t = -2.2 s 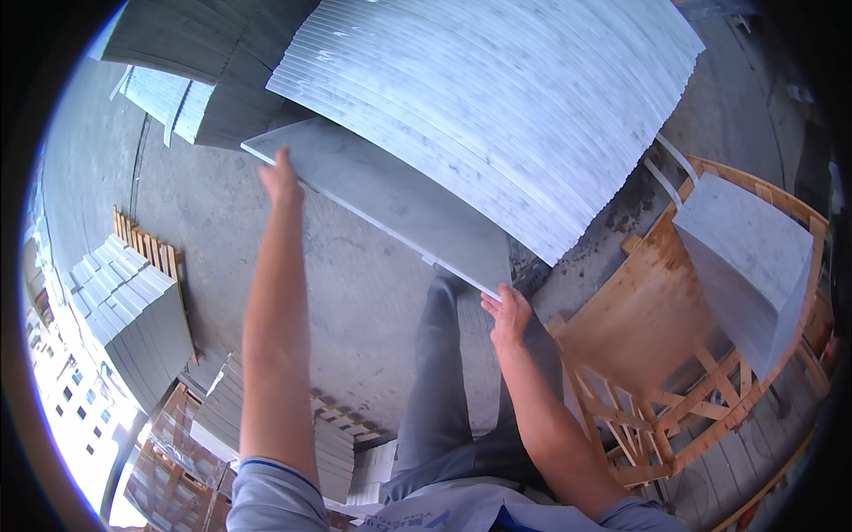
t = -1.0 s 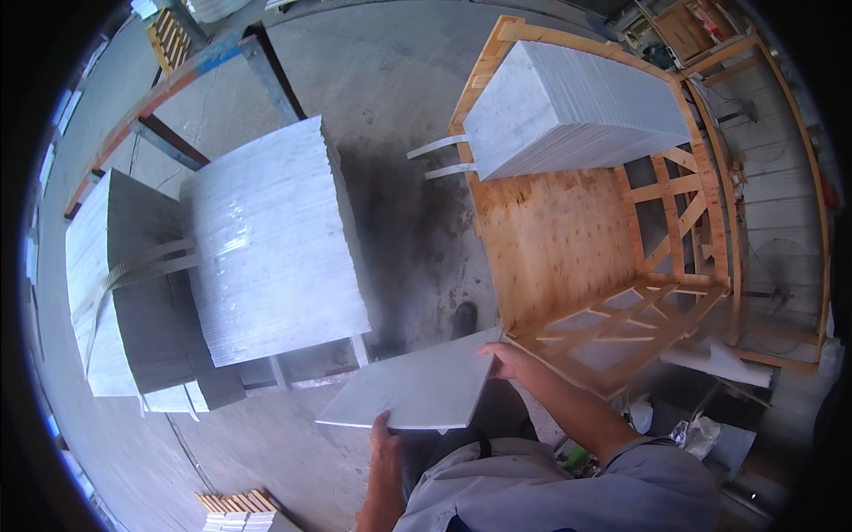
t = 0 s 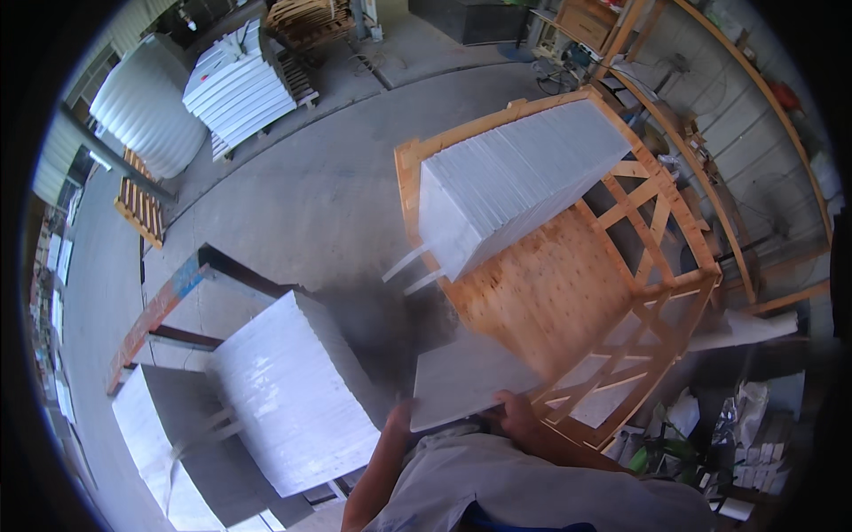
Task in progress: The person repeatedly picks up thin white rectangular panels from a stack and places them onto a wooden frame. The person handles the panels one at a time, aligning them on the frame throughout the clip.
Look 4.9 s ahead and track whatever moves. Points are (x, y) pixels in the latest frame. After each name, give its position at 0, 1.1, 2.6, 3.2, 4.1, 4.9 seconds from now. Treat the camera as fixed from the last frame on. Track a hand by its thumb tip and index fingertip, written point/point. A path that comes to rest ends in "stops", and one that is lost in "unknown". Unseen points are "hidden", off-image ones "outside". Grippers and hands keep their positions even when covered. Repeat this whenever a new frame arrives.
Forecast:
single white marble panel: (466, 380) (441, 295) (449, 240) (445, 229) stops
left hand: (423, 405)/(425, 401) (418, 297)/(417, 289) (432, 199)/(433, 201) (376, 310)/(381, 313) (389, 461)/(390, 457) (401, 526)/(401, 521)
right hand: (495, 405)/(489, 397) (448, 313)/(454, 308) (440, 239)/(431, 238) (467, 314)/(464, 320) (490, 371)/(490, 373) (446, 421)/(451, 418)

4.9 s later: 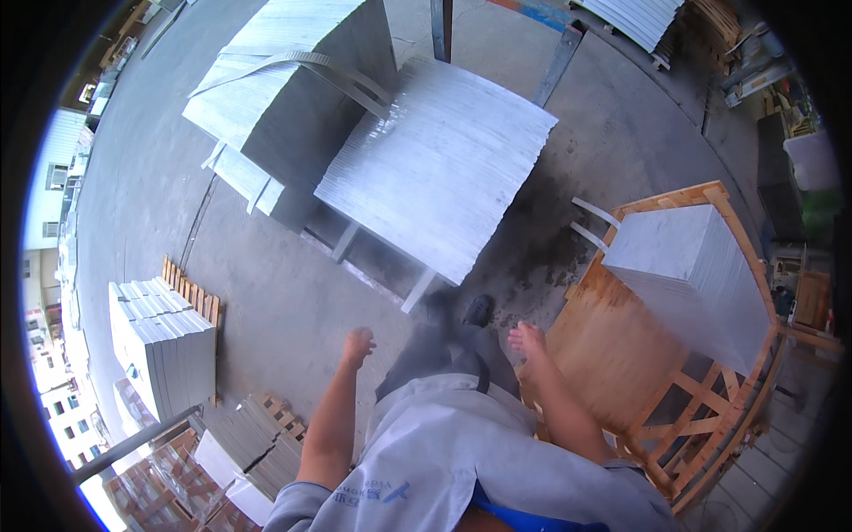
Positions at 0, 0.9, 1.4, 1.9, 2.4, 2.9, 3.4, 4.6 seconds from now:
bunch of white marble panels: hidden (388, 240) (385, 240) (385, 238) (387, 237) (385, 245) (386, 260) (376, 286)
left hand: (369, 334)/(371, 330) (321, 244)/(323, 248) (321, 192)/(317, 193) (322, 191)/(320, 199) (322, 191)/(317, 203) (317, 197)/(318, 205) (367, 240)/(371, 251) (337, 264)/(338, 265)
right hand: (521, 323)/(518, 325) (465, 297)/(466, 302) (455, 279)/(473, 287) (454, 277)/(475, 289) (455, 281)/(473, 291) (455, 289)/(468, 298) (451, 296)/(450, 300) (404, 335)/(404, 332)

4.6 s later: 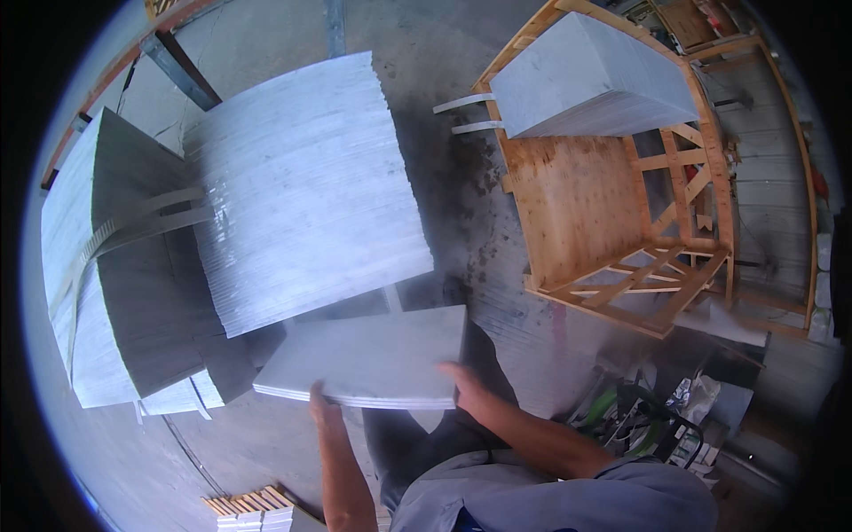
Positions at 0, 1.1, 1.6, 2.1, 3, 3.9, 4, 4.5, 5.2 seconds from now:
bunch of white marble panels: (370, 359) (604, 280) (573, 176) (553, 141) (580, 94) (533, 70) (534, 68) (540, 65) (582, 46)
left hand: (319, 380)/(320, 377) (537, 286)/(532, 270) (533, 152)/(531, 160) (521, 121)/(514, 123) (548, 90)/(536, 97) (515, 48)/(507, 54) (516, 47)/(509, 52) (518, 46)/(511, 51) (565, 45)/(561, 60)
right hand: (441, 371)/(437, 368) (662, 302)/(654, 298) (630, 242)/(616, 240) (591, 204)/(585, 206) (596, 121)/(581, 123) (550, 117)/(538, 136) (551, 115)/(539, 134) (560, 107)/(546, 122) (577, 130)/(560, 128)

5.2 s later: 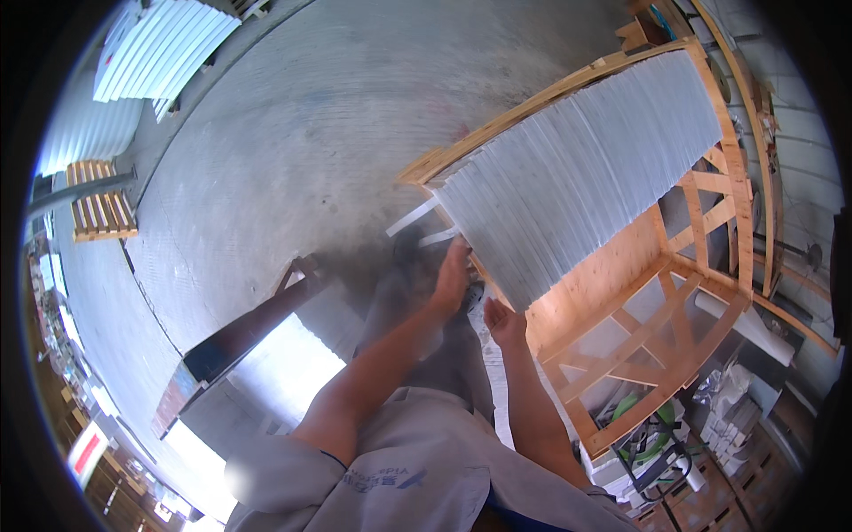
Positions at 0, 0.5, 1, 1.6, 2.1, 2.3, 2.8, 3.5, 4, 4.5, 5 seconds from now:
left hand: (457, 241)/(467, 237) (481, 249)/(471, 242) (459, 216)/(446, 212) (460, 213)/(440, 210) (490, 277)/(526, 256) (490, 276)/(536, 269) unknown
right hand: (514, 299)/(495, 299) (526, 334)/(514, 338) (538, 376)/(525, 375) (502, 411)/(490, 409) (486, 409)/(475, 402) (465, 419)/(455, 412) (439, 408)/(431, 399) (445, 410)/(438, 400) (447, 418)/(438, 408) (473, 418)/(465, 413) (500, 422)/(490, 418)

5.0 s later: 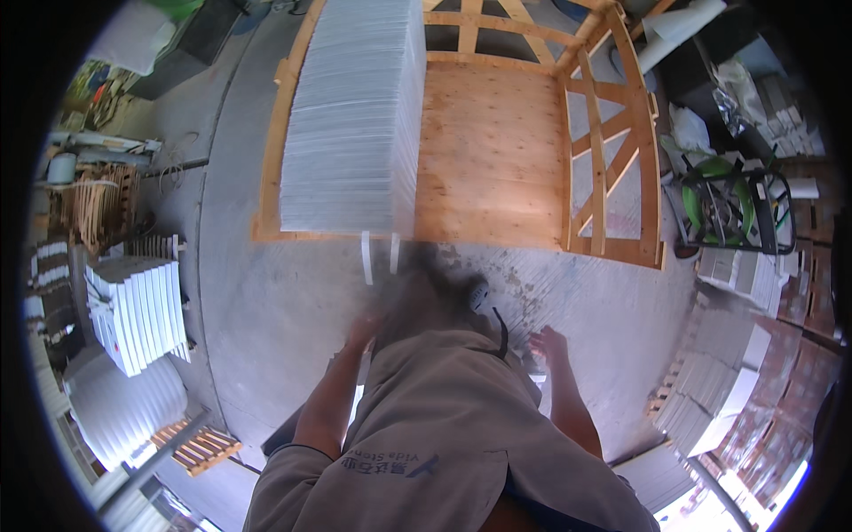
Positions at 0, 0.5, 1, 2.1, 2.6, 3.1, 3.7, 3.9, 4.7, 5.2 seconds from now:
left hand: (380, 319)/(375, 318) (394, 320)/(390, 321) (393, 316)/(389, 318) (388, 317)/(387, 323) (384, 345)/(385, 347) (350, 341)/(353, 341) (303, 359)/(305, 361) (303, 371)/(306, 376) (249, 305)/(253, 307) (213, 273)/(218, 274)
right hand: (544, 325)/(537, 330) (557, 313)/(553, 317) (554, 315)/(548, 318) (545, 324)/(538, 327) (545, 302)/(540, 308) (496, 291)/(494, 298) (332, 258)/(334, 232) (329, 248)/(327, 222) (330, 247)/(328, 228) (326, 241)/(330, 224)

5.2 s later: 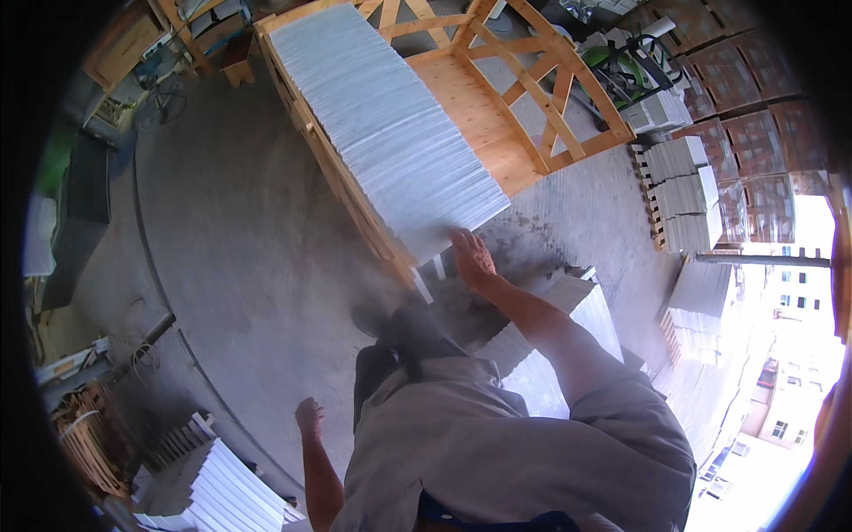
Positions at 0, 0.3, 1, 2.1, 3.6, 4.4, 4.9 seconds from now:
left hand: (311, 398)/(311, 397) (310, 395)/(312, 393) (265, 351)/(268, 353) (234, 296)/(237, 296) (238, 297)/(242, 299) stops
right hand: (460, 249)/(454, 233) (458, 246)/(453, 231) (450, 251)/(447, 232) (441, 236)/(439, 218) (435, 220)/(432, 205) (428, 208)/(429, 202) (428, 206)/(426, 189)

